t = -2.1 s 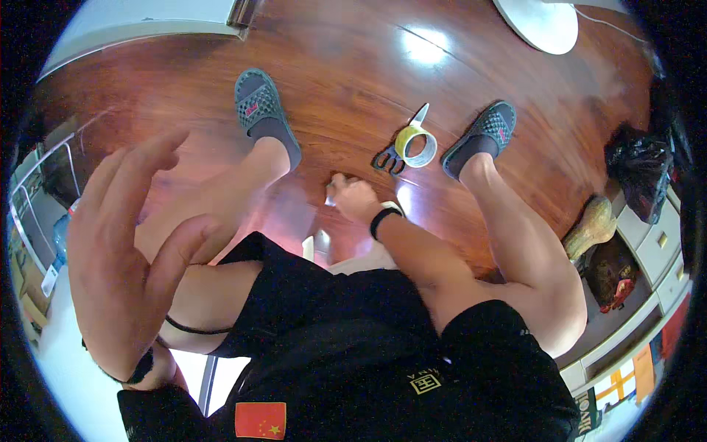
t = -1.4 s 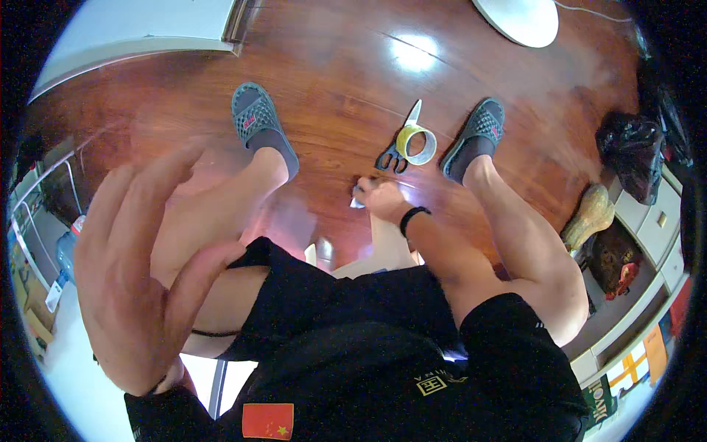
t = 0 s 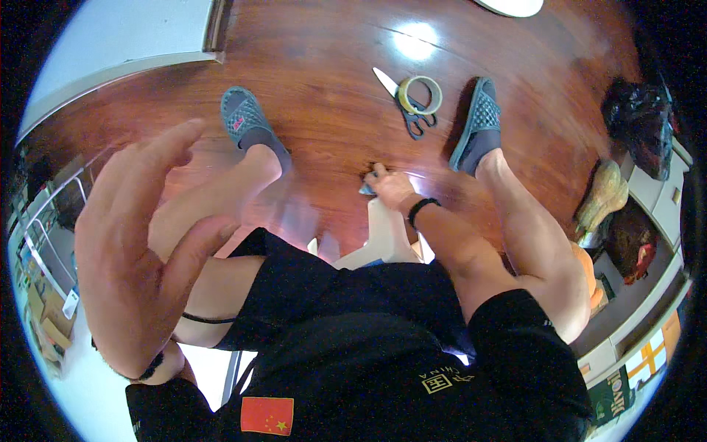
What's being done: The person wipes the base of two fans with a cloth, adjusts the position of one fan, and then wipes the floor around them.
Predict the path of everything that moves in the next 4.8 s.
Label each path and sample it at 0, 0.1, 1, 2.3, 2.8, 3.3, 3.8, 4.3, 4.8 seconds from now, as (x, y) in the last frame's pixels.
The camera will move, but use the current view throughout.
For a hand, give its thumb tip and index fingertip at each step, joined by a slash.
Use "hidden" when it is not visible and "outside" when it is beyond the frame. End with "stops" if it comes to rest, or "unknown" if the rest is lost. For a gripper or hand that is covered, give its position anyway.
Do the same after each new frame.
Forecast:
light blue cloth: (368, 185) (346, 183) (550, 90) (95, 36) (136, 62) (185, 68) (228, 34) (239, 47) (244, 51)
black-handled scissors: (407, 107) (407, 107) (407, 107) (407, 107) (415, 91) (439, 31) outside outside outside
yellow tape roll: (420, 96) (420, 96) (420, 96) (414, 91) (428, 94) (453, 52) outside outside outside
left hand: (199, 226)/(191, 125) (216, 219)/(209, 122) unknown
right hand: (377, 188)/(374, 182) (351, 185)/(348, 181) (563, 95)/(550, 63) (408, 100)/(417, 93) (410, 119)/(421, 108) (424, 67)/(447, 53) outside outside outside

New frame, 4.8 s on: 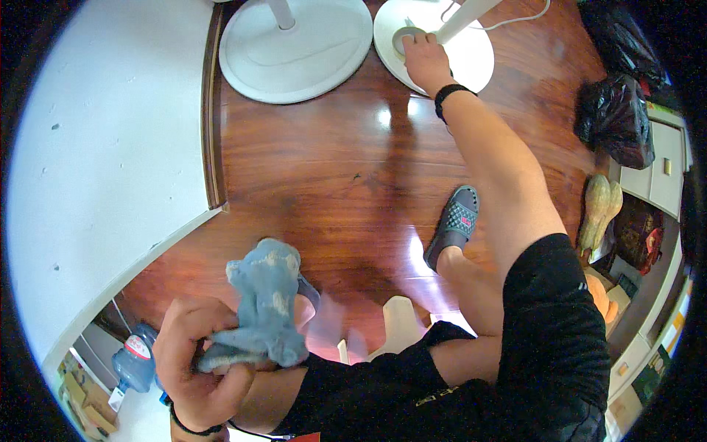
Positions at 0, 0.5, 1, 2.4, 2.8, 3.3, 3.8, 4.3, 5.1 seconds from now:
light blue cloth: (263, 306) (292, 365) (646, 338) (493, 283) (449, 303) (449, 286) (427, 304) (481, 205) (423, 150)
left hand: (239, 352)/(223, 325) (307, 368)/(275, 329) unknown
right hand: (408, 57)/(409, 41) (344, 401)/(303, 385) unknown

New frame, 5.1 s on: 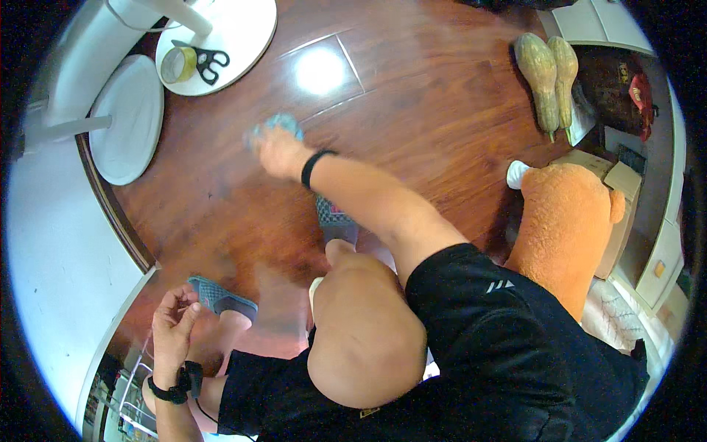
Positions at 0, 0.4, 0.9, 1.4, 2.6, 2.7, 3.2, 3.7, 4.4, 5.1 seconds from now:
light blue cloth: (276, 129) (459, 112) (291, 139) (484, 127) (282, 101) (272, 117) (288, 91) (274, 183) (281, 192) (345, 95)
left hand: (197, 306)/(192, 288) (202, 299)/(198, 282) (231, 286)/(223, 267) (197, 286)/(191, 268) (194, 307)/(188, 288) (196, 303)/(190, 283) (189, 311)/(182, 287) (194, 324)/(180, 300) (182, 328)/(168, 305) (233, 408)/(232, 398)
right hand: (267, 153)/(263, 141) (454, 119)/(456, 110) (289, 161)/(277, 150) (481, 133)/(486, 123) (283, 117)/(283, 108) (265, 131)/(261, 123) (293, 99)/(288, 90) (280, 208)/(267, 197) (293, 200)/(285, 198) (351, 85)/(343, 69)

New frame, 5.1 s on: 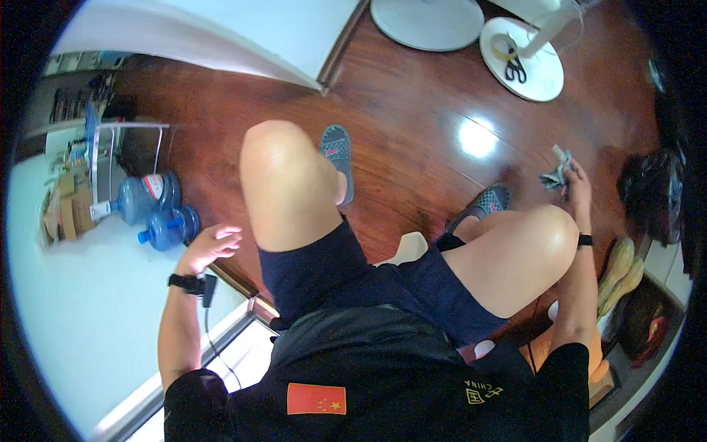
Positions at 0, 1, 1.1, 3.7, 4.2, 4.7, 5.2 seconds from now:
light blue cloth: (557, 169) (328, 19) (313, 27) (258, 167) (318, 167) (337, 178) (269, 157)
white plastic stool: (407, 251) (435, 229) (435, 228) (364, 258) stops
left hand: (238, 237)/(240, 231) (335, 282)/(335, 273) (336, 282)/(334, 273) (257, 178)/(257, 165) (318, 179)/(324, 163) (337, 193)/(344, 184) (277, 165)/(278, 156)
right hand: (567, 169)/(567, 159) (321, 0)/outside (301, 8)/outside (293, 92)/(290, 89) (306, 101)/(298, 94) (292, 112)/(281, 103) (278, 119)/(272, 107)

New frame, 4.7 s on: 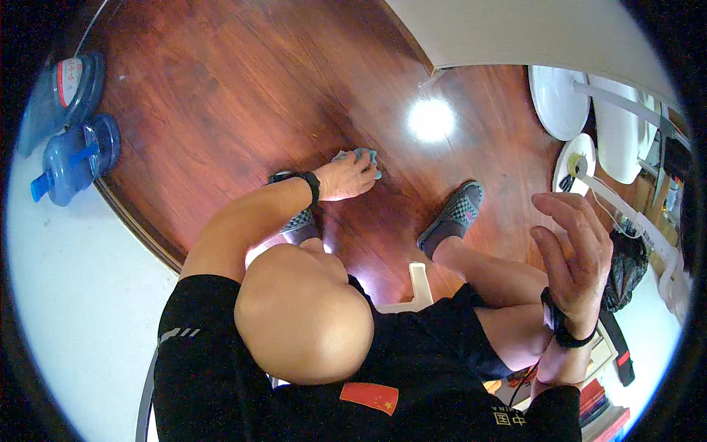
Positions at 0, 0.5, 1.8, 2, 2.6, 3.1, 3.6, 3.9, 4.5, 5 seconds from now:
light blue cloth: (362, 162) (274, 88) (351, 142) (372, 239) (366, 201) (498, 141) (618, 327) (598, 307) (429, 302) (340, 96)
white plastic stool: (411, 296) (411, 296) (411, 296) (411, 296) (411, 296) (411, 296) (411, 296) (411, 296) (402, 302) (345, 306)
left hand: (358, 183)/(369, 174) (282, 106)/(289, 93) (346, 156)/(354, 138) (382, 252)/(384, 244) (365, 208)/(361, 203) (506, 145)/(512, 130) (538, 403)/(626, 265) (257, 290)/(259, 282) (337, 324)/(336, 311) (260, 324)/(264, 315)
right hand: (540, 228)/(543, 203) (544, 251)/(546, 218) (567, 305)/(584, 271) (571, 326)/(589, 282) (602, 324)/(615, 273) (650, 320)/(677, 281) (608, 337)/(660, 298) (595, 319)/(639, 272) (431, 330)/(422, 229) (343, 122)/(315, 55)

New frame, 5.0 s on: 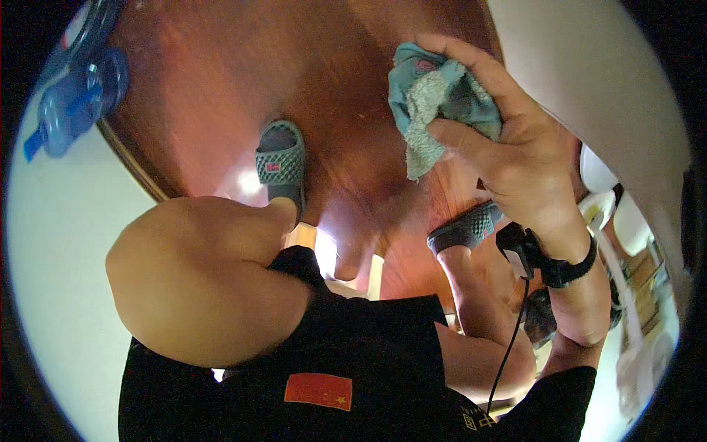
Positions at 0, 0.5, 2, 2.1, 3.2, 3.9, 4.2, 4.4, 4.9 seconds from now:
light blue cloth: (440, 102) (523, 260) (369, 220) (357, 211) (388, 271) (441, 228) (436, 256) (408, 269) (377, 275)
white plastic stool: (353, 285) (289, 276) (320, 282) stops
left hand: (266, 290)/(269, 279) (226, 206)/(231, 196) (75, 121)/(99, 97) (69, 135)/(92, 104) (87, 157)/(102, 137) (89, 119)/(101, 113) (82, 132)/(95, 130) (88, 119)/(98, 125) (148, 154)/(141, 152)
right hand: (434, 130)/(425, 45) (504, 280)/(549, 207) (356, 216)/(366, 209) (339, 219)/(342, 208) (379, 267)/(390, 265) (437, 233)/(445, 229) (429, 259)/(438, 251) (401, 268)/(409, 265) (370, 273)/(375, 270)

